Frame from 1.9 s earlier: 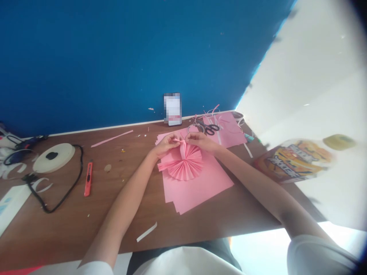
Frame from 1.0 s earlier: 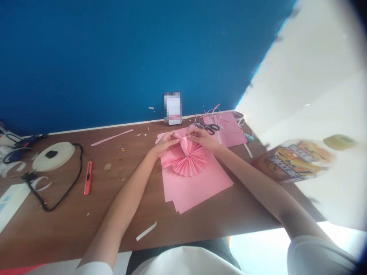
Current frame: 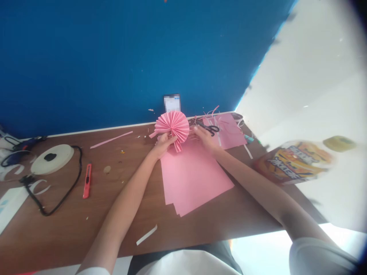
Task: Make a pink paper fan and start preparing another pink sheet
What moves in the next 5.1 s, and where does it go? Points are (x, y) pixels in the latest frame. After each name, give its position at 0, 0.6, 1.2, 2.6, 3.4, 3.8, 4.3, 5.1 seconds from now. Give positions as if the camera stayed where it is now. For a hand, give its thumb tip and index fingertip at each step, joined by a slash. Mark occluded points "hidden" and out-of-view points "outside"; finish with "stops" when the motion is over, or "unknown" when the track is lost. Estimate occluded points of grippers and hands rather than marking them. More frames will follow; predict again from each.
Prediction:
pink pleated paper fan: (172, 129) (180, 134) (175, 132) (176, 133) (173, 132) stops
left hand: (177, 137)/(179, 131) (184, 144)/(185, 142) (181, 139)/(183, 137) (180, 140)/(181, 141) (179, 138)/(176, 139) stops
right hand: (197, 127)/(192, 129) (193, 132)/(194, 135) (191, 133)/(189, 129) (190, 136)/(193, 128) (187, 138)/(187, 139) (188, 137)/(188, 136) (188, 141)/(185, 141) (190, 139)/(187, 140)

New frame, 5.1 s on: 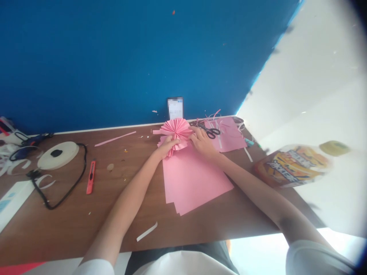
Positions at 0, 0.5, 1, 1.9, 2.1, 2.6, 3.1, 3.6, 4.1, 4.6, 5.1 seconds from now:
pink pleated paper fan: (175, 133) (174, 132) (177, 133) (180, 132) (181, 132) (182, 132) (182, 133) (180, 131) stops
left hand: (181, 141)/(179, 139) (180, 140)/(178, 138) (182, 142)/(183, 137) (181, 138)/(183, 140) (182, 139)/(184, 142) (183, 142)/(186, 135) (182, 138)/(184, 135) (183, 141)/(185, 136) (184, 142)/(186, 139) (186, 142)/(188, 136) (181, 138)/(185, 135)
right hand: (192, 140)/(189, 141) (192, 139)/(191, 135) (186, 143)/(185, 134) (187, 143)/(187, 136) (187, 145)/(187, 137) (189, 142)/(189, 138) (189, 142)/(189, 137) (191, 141)/(191, 131) (194, 139)/(196, 129) (191, 140)/(193, 130) (190, 140)/(189, 134)

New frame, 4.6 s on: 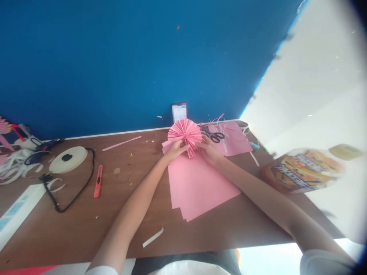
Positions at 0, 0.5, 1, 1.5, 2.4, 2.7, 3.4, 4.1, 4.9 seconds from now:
left hand: (190, 146)/(192, 140) (185, 142)/(189, 139) (189, 145)/(191, 142) (188, 148)/(189, 148) (186, 147)/(186, 148) (185, 148)/(186, 149) (183, 149)/(181, 150) (183, 152)/(180, 152) (186, 148)/(184, 151)

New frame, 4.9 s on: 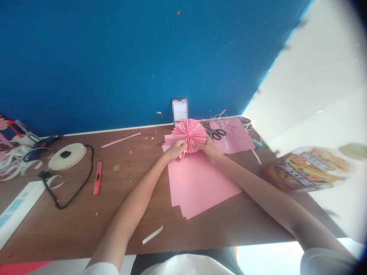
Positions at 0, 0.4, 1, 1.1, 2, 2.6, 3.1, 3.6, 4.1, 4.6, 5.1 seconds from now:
right hand: (194, 145)/(196, 132) (196, 145)/(196, 135) (196, 144)/(195, 138) (196, 145)/(195, 138) (196, 146)/(194, 134) (195, 147)/(193, 139) (195, 147)/(197, 146) (195, 146)/(198, 146) (196, 144)/(198, 144) (197, 144)/(200, 143) (195, 145)/(195, 141)

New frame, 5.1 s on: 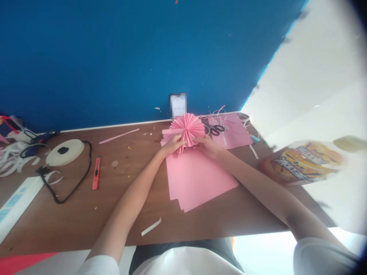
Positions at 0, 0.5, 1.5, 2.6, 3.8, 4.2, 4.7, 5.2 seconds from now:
left hand: (188, 142)/(186, 143) (185, 139)/(183, 143) (187, 139)/(186, 141) (186, 138)/(186, 140) (183, 135)/(186, 141) (188, 138)/(183, 145) stops
right hand: (193, 140)/(193, 137) (193, 137)/(192, 134) (197, 133)/(197, 130) (193, 141)/(192, 131) (193, 139)/(196, 133) (192, 140)/(194, 134) (193, 140)/(196, 135) (193, 140)/(194, 132)

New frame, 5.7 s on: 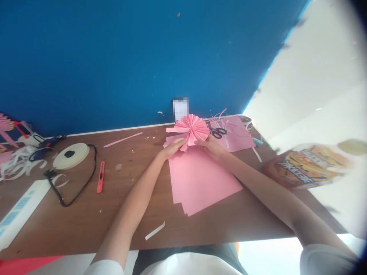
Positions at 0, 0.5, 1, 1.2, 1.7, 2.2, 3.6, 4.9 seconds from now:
pink pleated paper fan: (192, 129) (191, 129) (195, 128) (196, 128) (197, 131) (195, 136) stops
left hand: (188, 139)/(187, 148) (188, 140)/(187, 147) (192, 144)/(191, 140) (192, 143)/(191, 140) (191, 143)/(189, 146) (190, 142)/(190, 144) (190, 142)/(187, 147) (192, 144)/(189, 148)
right hand: (196, 143)/(197, 135) (197, 142)/(196, 134) (199, 140)/(200, 135) (199, 139)/(201, 135) (196, 140)/(207, 127) (196, 144)/(194, 136) (197, 145)/(194, 144) (197, 145)/(194, 144)

